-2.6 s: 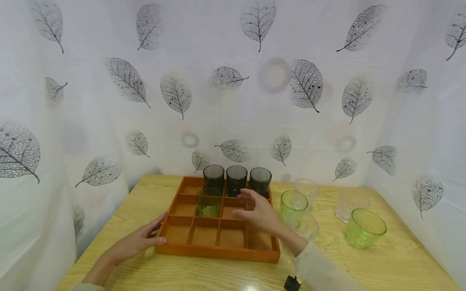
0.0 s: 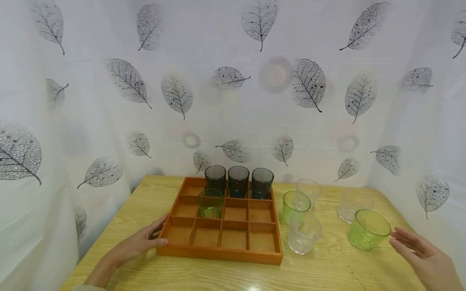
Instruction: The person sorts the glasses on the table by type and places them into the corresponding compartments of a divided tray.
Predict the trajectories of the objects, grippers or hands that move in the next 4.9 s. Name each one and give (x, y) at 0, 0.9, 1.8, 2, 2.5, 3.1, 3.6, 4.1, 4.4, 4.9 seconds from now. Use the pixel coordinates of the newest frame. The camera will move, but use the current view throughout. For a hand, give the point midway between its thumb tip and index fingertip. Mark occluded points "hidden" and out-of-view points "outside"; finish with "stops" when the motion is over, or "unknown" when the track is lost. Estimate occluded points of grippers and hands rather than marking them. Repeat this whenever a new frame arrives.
green glass: (368, 230) (367, 229) (370, 232) (370, 234) (357, 242) (330, 243) (294, 239) (265, 220) (253, 211) (244, 202)
right hand: (388, 234) (378, 223) (377, 225) (375, 226) (358, 233) (331, 235) (292, 229) (264, 211) (253, 202) (245, 193)

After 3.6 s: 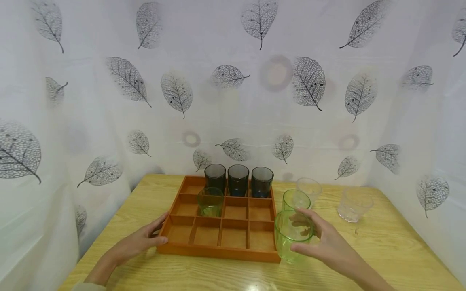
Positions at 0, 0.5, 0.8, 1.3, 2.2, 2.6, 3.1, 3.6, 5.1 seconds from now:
green glass: (293, 237) (265, 219) (253, 210) (244, 201) (239, 203) stops
right hand: (292, 227) (263, 209) (253, 200) (244, 191) unknown

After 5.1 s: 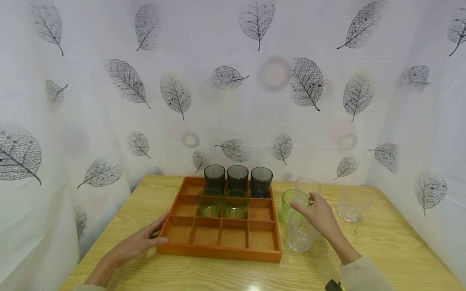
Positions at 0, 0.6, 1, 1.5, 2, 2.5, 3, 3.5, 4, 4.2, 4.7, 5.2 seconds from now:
green glass: (293, 205) (293, 206) (293, 205) (294, 197) (286, 193) (273, 194) (263, 198) (262, 203) stops
right hand: (300, 200) (296, 199) (295, 200) (296, 190) (288, 185) (274, 186) (266, 189) (261, 198) (266, 198) (271, 197) (285, 198) (304, 204)

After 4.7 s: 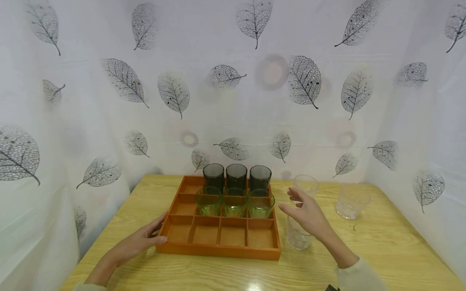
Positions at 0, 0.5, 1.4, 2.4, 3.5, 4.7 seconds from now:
clear faceted glass: (299, 234) (299, 234) (299, 234) (301, 229) (283, 224) (229, 221)
right hand: (284, 196) (302, 202) (317, 222) (304, 222) (285, 215) (231, 213)

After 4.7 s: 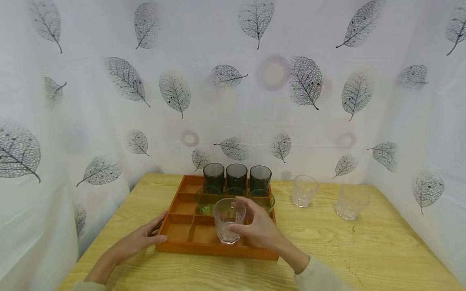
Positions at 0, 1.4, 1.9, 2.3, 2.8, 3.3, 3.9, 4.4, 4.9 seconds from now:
clear faceted glass: (229, 221) (204, 226) stops
right hand: (231, 212) (210, 218) (230, 217) (252, 220) (279, 219) (310, 218) (343, 220) (366, 217) (366, 205)

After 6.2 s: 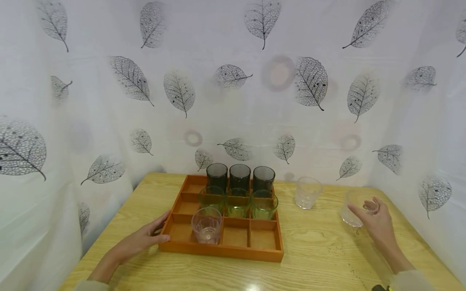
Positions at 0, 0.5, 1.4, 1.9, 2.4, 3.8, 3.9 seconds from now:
clear faceted glass: (358, 209) (355, 216) (338, 230) (314, 228) (287, 224) (238, 224) (239, 224)
right hand: (365, 201) (360, 209) (340, 220) (315, 218) (286, 215) (237, 216) (237, 217)

